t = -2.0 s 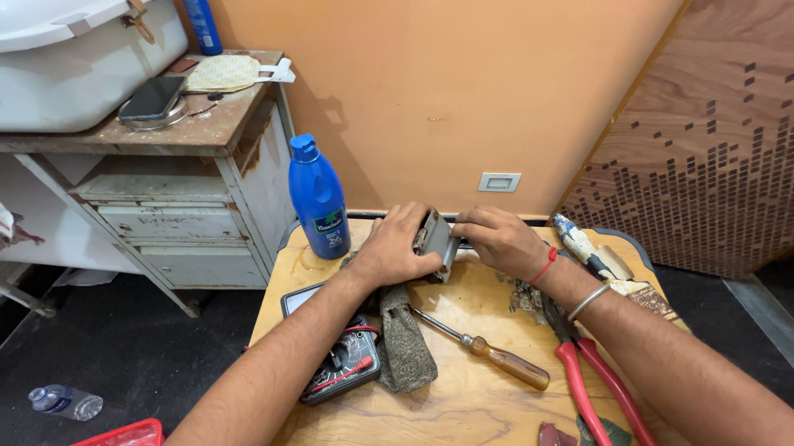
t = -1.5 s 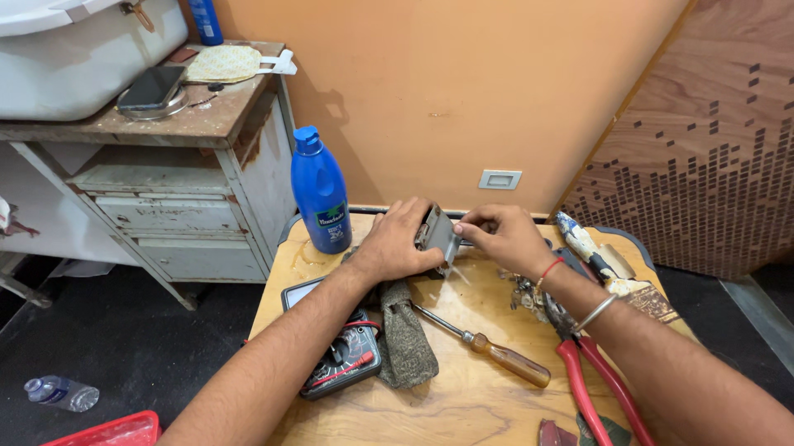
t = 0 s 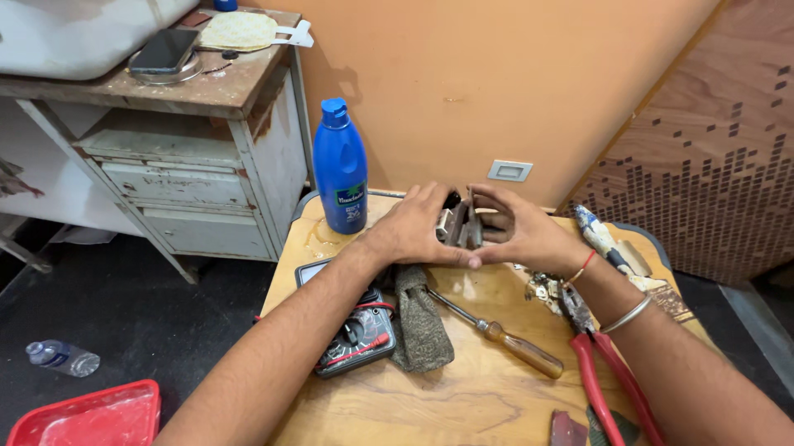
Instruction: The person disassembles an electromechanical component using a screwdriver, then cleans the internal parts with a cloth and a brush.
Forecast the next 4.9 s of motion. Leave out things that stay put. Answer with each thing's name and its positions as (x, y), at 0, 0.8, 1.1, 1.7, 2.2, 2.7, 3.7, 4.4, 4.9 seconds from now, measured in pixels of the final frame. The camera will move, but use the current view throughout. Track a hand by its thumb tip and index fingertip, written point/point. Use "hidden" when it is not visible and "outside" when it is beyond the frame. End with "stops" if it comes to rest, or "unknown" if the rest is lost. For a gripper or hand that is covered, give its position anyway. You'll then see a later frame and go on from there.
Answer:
black contactor housing: (448, 218) (450, 231) (450, 232) (447, 231) (447, 233) (449, 233) (462, 235) (454, 241) (449, 242)
grey metal cover plate: (473, 223) (500, 230) (498, 240) (506, 249) stops
amber-handled screwdriver: (491, 330) (491, 330) (491, 330) (491, 330) (491, 330) (491, 330) (491, 330) (495, 330) (590, 259)
labelled coil with iron core: (452, 224) (450, 230) (450, 230) (456, 233) (457, 232) (459, 232) (468, 230) (458, 236) (454, 239)
left hand: (475, 267)/(455, 194) (459, 277)/(455, 192) (451, 275)/(457, 186) (453, 278)/(464, 197) (455, 277)/(462, 204) (455, 280)/(467, 208) (467, 271)/(476, 197) (439, 280)/(462, 211) (438, 284)/(464, 208)
right hand: (474, 255)/(467, 186) (501, 228)/(514, 225) (503, 222)/(521, 217) (458, 273)/(467, 194) (462, 267)/(479, 190) (472, 253)/(490, 204) (470, 250)/(483, 261) (506, 347)/(523, 323) (631, 273)/(626, 250)

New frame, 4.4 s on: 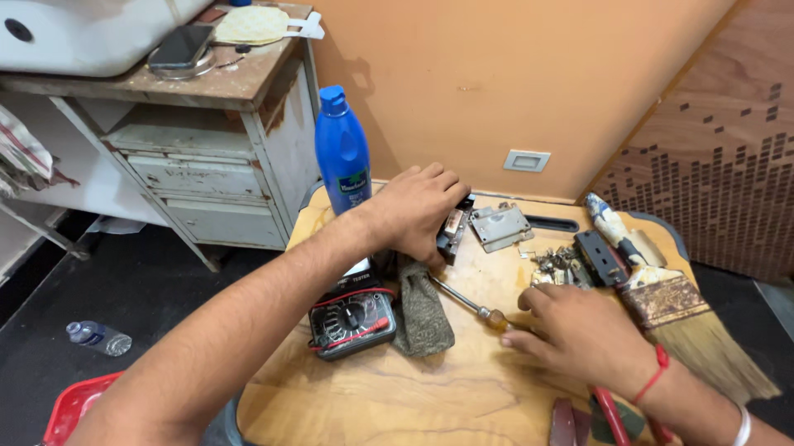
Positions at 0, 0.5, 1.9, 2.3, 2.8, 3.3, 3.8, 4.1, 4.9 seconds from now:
black contactor housing: (452, 229) (447, 231) (452, 243) (454, 241) (455, 249) (455, 252) (458, 243) (456, 244) (454, 238)
amber-handled screwdriver: (495, 320) (593, 248) (446, 167) (493, 173) (471, 171) (414, 187) (543, 178) (552, 182) (524, 170)
labelled coil with iron core: (455, 224) (452, 227) (457, 235) (461, 233) (463, 238) (460, 241) (466, 236) stops
left hand: (436, 268)/(460, 199) (436, 273)/(462, 197) (441, 279)/(468, 220) (448, 277)/(474, 209) (446, 279)/(482, 210) (445, 282)/(444, 239) (453, 277)/(465, 205) (452, 278)/(469, 200) (455, 281)/(456, 205)
right hand: (502, 335)/(522, 312) (633, 262)/(629, 238) (410, 184)/(446, 194) (460, 192)/(488, 200) (439, 191)/(475, 195) (396, 208)/(418, 204) (505, 174)/(521, 194) (531, 174)/(548, 196) (485, 162)/(516, 182)

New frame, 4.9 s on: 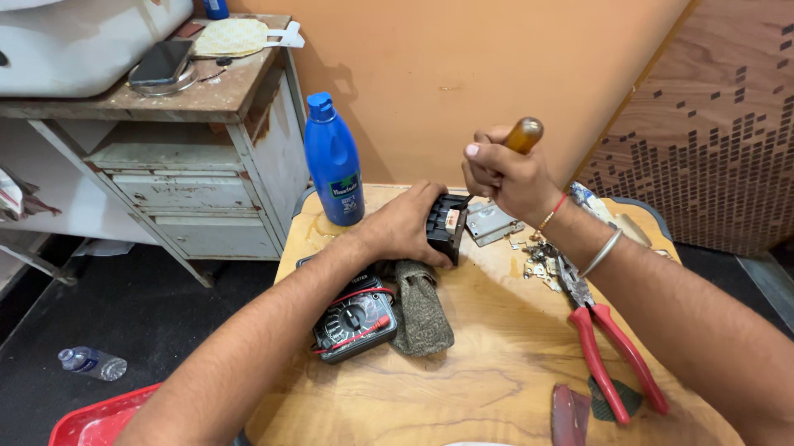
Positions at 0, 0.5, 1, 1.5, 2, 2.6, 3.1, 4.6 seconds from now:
black contactor housing: (443, 228) (441, 235) (445, 247) (443, 228) (444, 227) (443, 227) (441, 230) (452, 225)
amber-handled screwdriver: (506, 156) (426, 158) (434, 183) (528, 175) (511, 169) (519, 179) (498, 182) (513, 254)
left hand: (447, 269)/(443, 196) (443, 267)/(451, 201) (446, 269)/(448, 218) (449, 268)/(442, 195) (448, 267)/(448, 189) (448, 266)/(446, 190) (446, 267)/(446, 192) (460, 260)/(455, 186)
right hand: (468, 150)/(499, 168) (396, 170)/(425, 178) (404, 175)/(428, 189) (508, 153)/(532, 182) (489, 134)/(509, 172) (486, 167)/(512, 194) (459, 178)/(488, 202) (467, 249)/(471, 216)

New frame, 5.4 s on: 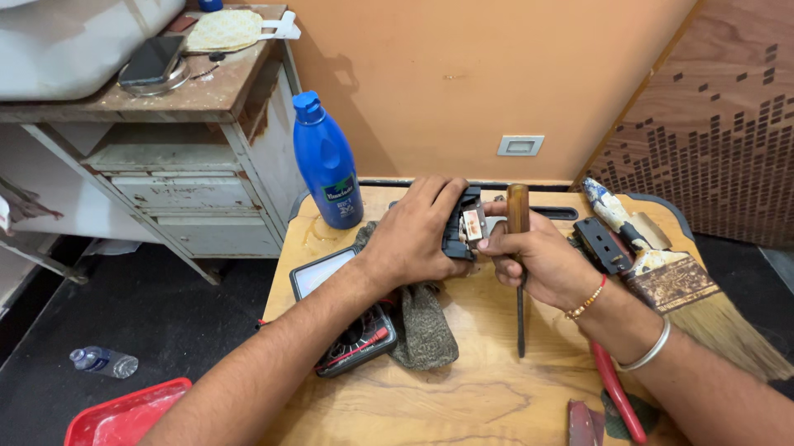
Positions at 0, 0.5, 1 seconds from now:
black contactor housing: (458, 225) (451, 231) (444, 241)
labelled coil with iron core: (473, 225) (474, 232) (478, 245)
left hand: (471, 269)/(464, 187) (464, 274)/(460, 190) (449, 287)/(459, 205)
right hand: (487, 248)/(484, 215) (494, 249)/(481, 218) (499, 254)/(482, 236)

